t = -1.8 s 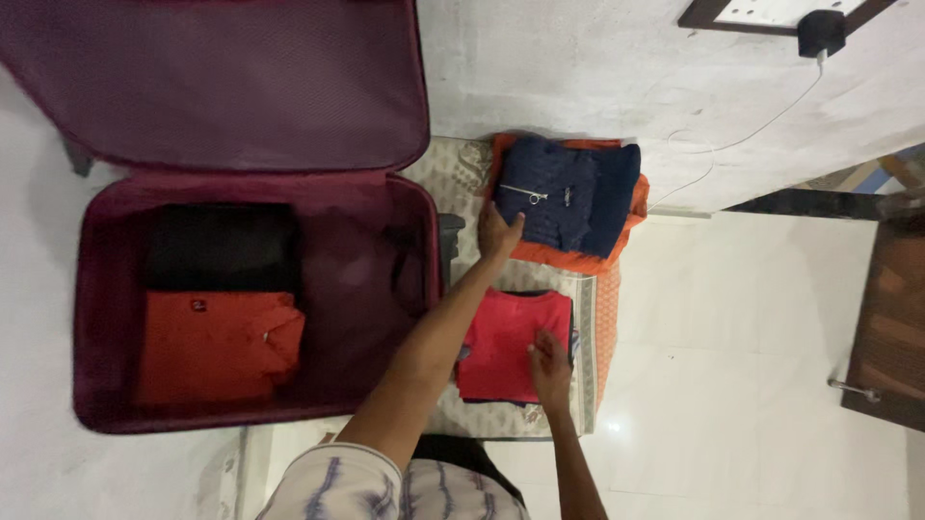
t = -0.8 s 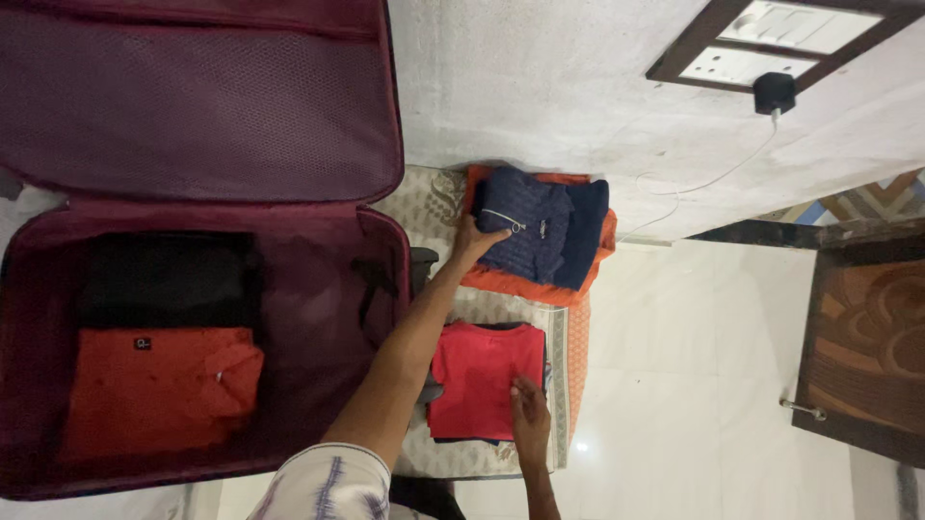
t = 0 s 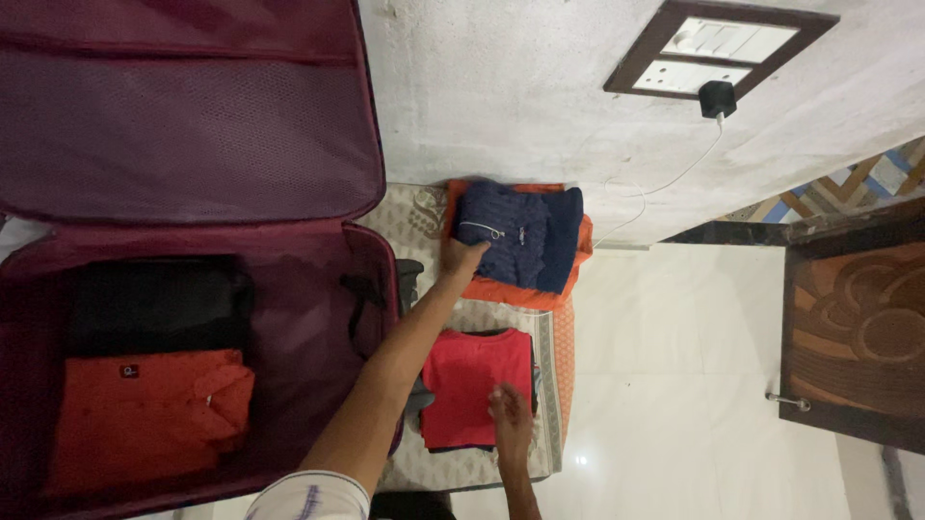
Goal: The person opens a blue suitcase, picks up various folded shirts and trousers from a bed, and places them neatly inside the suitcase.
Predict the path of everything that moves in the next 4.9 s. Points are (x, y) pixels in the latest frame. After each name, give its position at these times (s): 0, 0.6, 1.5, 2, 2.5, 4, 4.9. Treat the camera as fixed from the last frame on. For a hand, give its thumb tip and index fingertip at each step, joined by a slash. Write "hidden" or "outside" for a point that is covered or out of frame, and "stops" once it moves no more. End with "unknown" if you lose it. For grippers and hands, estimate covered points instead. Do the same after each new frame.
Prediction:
navy zip-neck shirt: (503, 233) (520, 285) (357, 486) (280, 477) (274, 404) (282, 340) (286, 331)
left hand: (491, 240)/(464, 234) (507, 293)/(503, 287) outside (184, 510)/(207, 482) (212, 415)/(215, 396) (275, 358)/(251, 313) (377, 420)/(357, 366)
right hand: (498, 394)/(501, 385) (498, 364)/(484, 359) (406, 446)/(387, 430) (320, 447)/(312, 434) (282, 393)/(297, 373) (294, 337)/(314, 299) (419, 358)/(434, 335)

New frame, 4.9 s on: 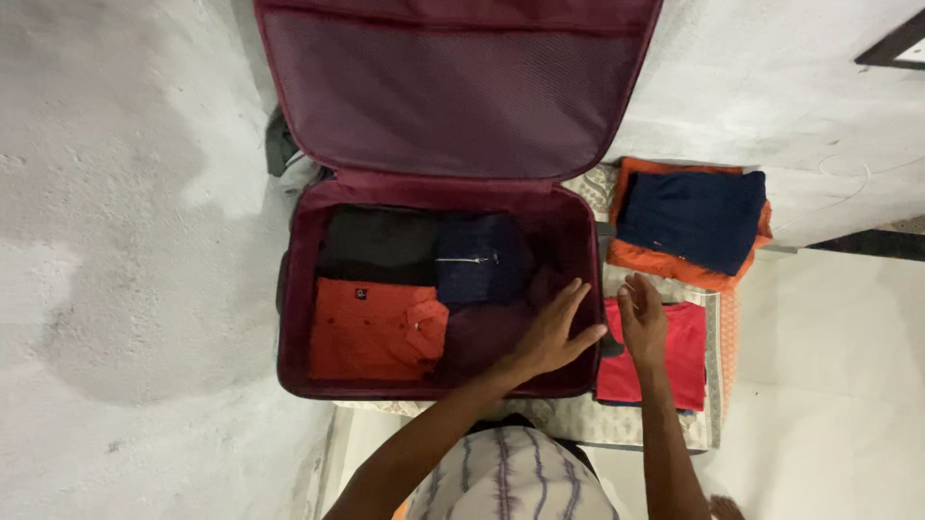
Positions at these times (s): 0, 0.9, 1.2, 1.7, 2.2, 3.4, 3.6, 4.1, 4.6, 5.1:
dark navy folded trousers: (692, 218) (692, 218) (710, 219) (704, 216) (711, 217) (491, 370) (488, 359) (479, 280) (478, 305) (495, 332)
left hand: (601, 332)/(583, 284) (659, 246)/(661, 255) (664, 232)/(653, 240) (656, 223)/(638, 239) (665, 204)/(639, 206) (430, 363)/(416, 355) (425, 344)/(419, 339) (433, 308)/(423, 303) (441, 316)/(430, 325) (453, 344)/(441, 320)
right hand: (623, 292)/(634, 275) (749, 256)/(778, 255) (739, 258)/(772, 257) (735, 256)/(762, 263) (758, 249)/(751, 254) (569, 382)/(569, 364) (558, 376)/(564, 345) (547, 323)/(536, 295) (527, 325)/(531, 324) (539, 357)/(552, 354)

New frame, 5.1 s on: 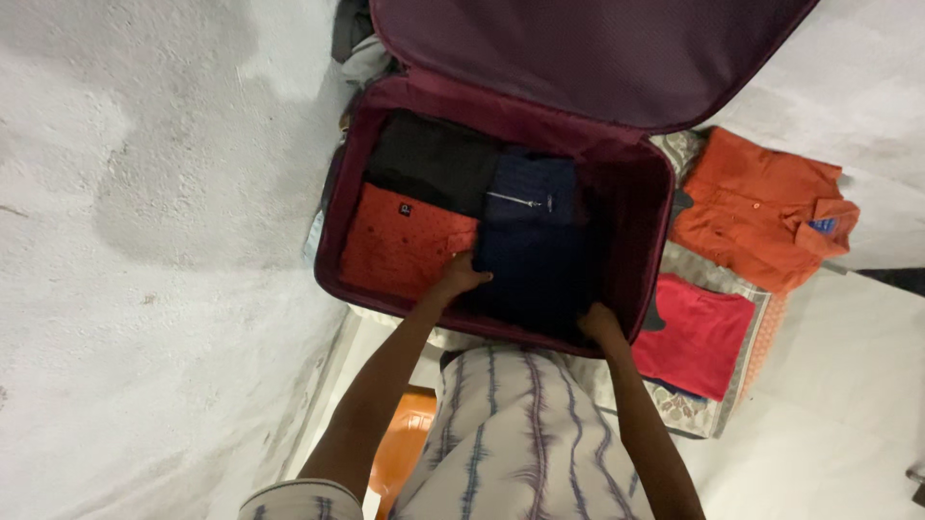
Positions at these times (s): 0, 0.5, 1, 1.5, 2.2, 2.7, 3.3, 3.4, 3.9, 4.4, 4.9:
dark navy folded trousers: (538, 276) (544, 284) (549, 281) (559, 271) (562, 263) stops
orange shirt with blue collar label: (762, 209) (762, 209) (762, 209) (762, 209) (762, 209) (762, 209) (762, 209) (762, 209) (762, 209) (805, 211) (822, 209)
left hand: (495, 275)/(488, 251) (495, 287)/(485, 263) (505, 265)/(487, 264) (527, 270)/(510, 274) (584, 285)/(575, 281) (704, 328)/(697, 318) (765, 313)/(760, 297) (760, 304)/(753, 291) (727, 256)/(708, 239) (713, 222)/(676, 211) (738, 211)/(718, 212)
right hand: (572, 310)/(585, 311) (577, 319)/(590, 321) (571, 318)/(586, 326) (583, 293)/(594, 297) (627, 293)/(632, 296) (728, 323)/(727, 327) (820, 301)/(808, 305) (826, 300)/(812, 306) (794, 281)/(796, 275) (748, 275)/(755, 266) (730, 270)/(719, 262)

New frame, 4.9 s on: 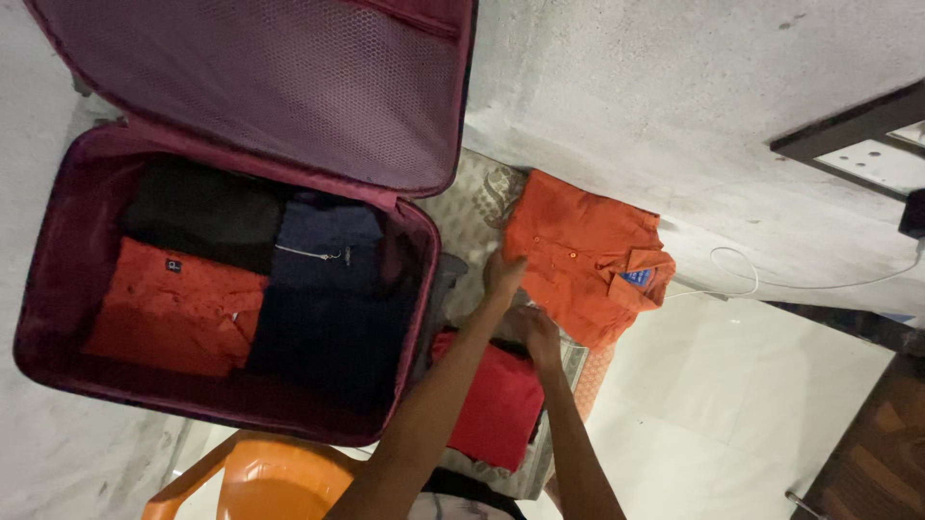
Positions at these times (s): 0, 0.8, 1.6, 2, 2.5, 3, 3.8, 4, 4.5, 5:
orange shirt with blue collar label: (585, 256) (575, 371) (482, 504) (329, 483) (198, 433) (175, 365) (224, 288) (211, 292) (211, 296) (207, 286)
left hand: (525, 256)/(515, 254) (520, 372)/(497, 338) outside outside/(142, 487) (67, 421)/(84, 374) outside/(22, 321) (137, 337)/(133, 326) (100, 337)/(94, 324) (119, 343)/(111, 328) (156, 345)/(159, 344)
right hand: (525, 317)/(520, 306) (622, 350)/(600, 326) (551, 438)/(518, 410) (432, 419)/(400, 391) (329, 389)/(301, 359) (288, 352)/(298, 338) (278, 341)/(282, 328) (274, 351)/(280, 343) (259, 378)/(273, 383) (251, 369)/(263, 361)

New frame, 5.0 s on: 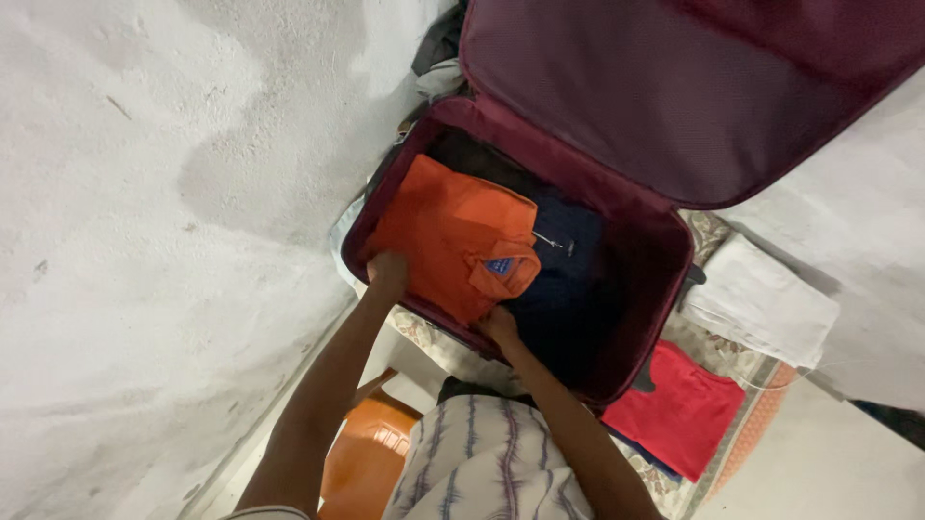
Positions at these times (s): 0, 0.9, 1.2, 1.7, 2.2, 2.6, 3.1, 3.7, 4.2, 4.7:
white folded trousers: (762, 300) (762, 300) (762, 300) (762, 300) (783, 319) (802, 321) (852, 368) (720, 428) (624, 407) (511, 259)
left hand: (400, 268)/(398, 269) (688, 397)/(683, 380) (745, 406)/(733, 391) (737, 333)/(718, 322) (726, 315)/(699, 300) (762, 310)/(751, 304) (883, 402)/(859, 372) (689, 433)/(678, 393) (555, 405)/(551, 373) (462, 221)/(453, 208)
right hand: (468, 316)/(475, 313) (709, 399)/(703, 395) (760, 419)/(754, 414) (768, 386)/(759, 381) (771, 382)/(758, 374) (771, 391)/(755, 382) (793, 392)/(766, 366) (823, 474)/(785, 436) (738, 431)/(707, 404) (582, 274)/(575, 271)

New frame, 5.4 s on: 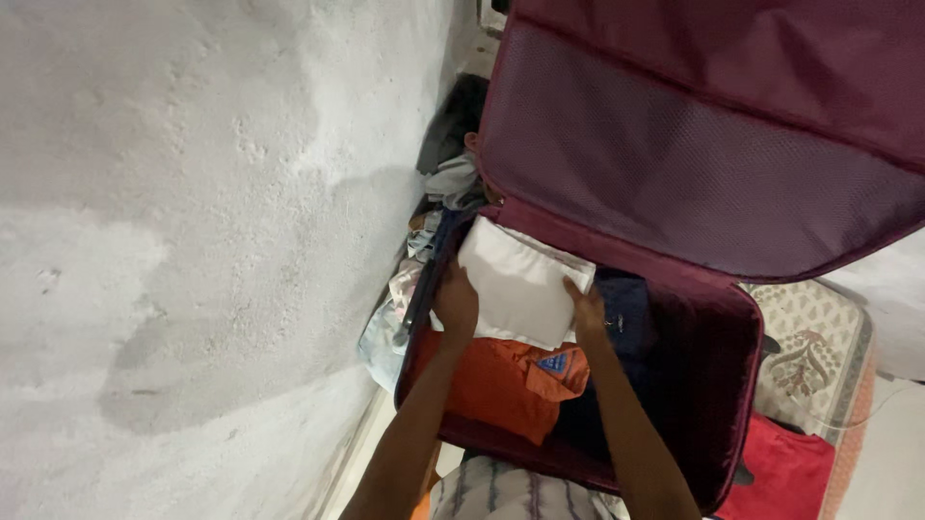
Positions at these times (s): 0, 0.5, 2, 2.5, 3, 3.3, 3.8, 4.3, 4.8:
white folded trousers: (520, 283) (518, 297) (565, 297) stops
red folded T-shirt: (783, 472) (783, 472) (783, 472) (792, 482) (794, 476) (797, 481) (800, 459) (799, 475) (793, 474)
left hand: (463, 267)/(450, 254) (512, 290)/(493, 250) outside/(732, 496) (733, 496)/(691, 461) (733, 488)/(711, 463) (734, 487)/(710, 461) (717, 447)/(706, 438) (727, 464)/(712, 453) (732, 462)/(711, 454)
right hand: (566, 282)/(570, 278) (544, 293)/(581, 272) outside/(846, 519) outside (816, 519)/(827, 519) outside outside outside (847, 518)/(823, 504)

